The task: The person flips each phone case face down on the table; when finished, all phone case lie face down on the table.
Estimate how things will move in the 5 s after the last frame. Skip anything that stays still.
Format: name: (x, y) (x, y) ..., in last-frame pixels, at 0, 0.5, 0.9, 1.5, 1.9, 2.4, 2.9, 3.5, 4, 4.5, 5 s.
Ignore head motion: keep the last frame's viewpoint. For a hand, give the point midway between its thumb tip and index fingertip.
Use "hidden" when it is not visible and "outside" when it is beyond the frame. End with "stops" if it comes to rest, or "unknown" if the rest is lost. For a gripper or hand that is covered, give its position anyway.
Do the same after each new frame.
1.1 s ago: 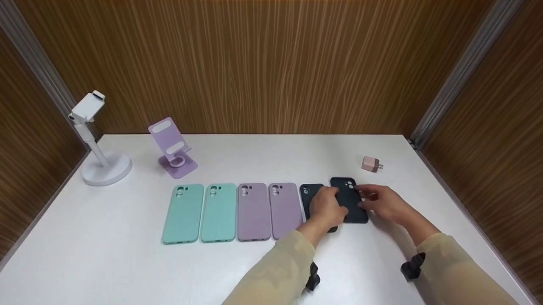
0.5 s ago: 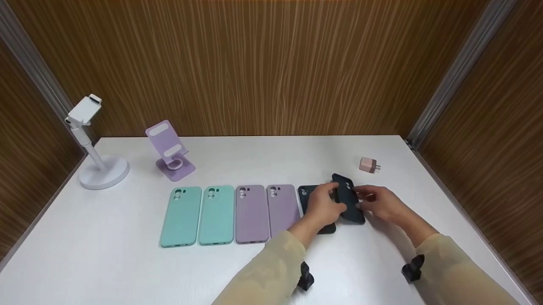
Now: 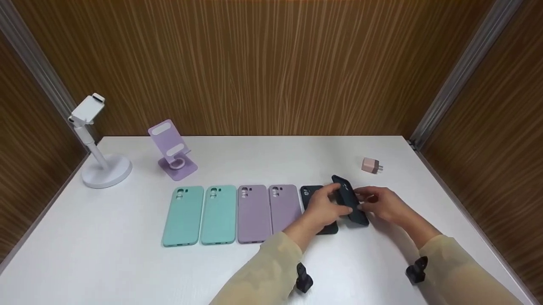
black phone case: (350, 201) (350, 201) (352, 200) (354, 201) (357, 203) (361, 205) (363, 203) (360, 197) (354, 201) stops
left hand: (350, 195) (350, 197) (352, 197) (357, 195) (362, 196) (361, 199) (361, 198) (352, 192) (348, 193) (348, 198) (347, 200)
right hand: (361, 197) (361, 196) (361, 193) (363, 185) (360, 187) (366, 188) (371, 185) (372, 181) (370, 188) (368, 191) (365, 192)

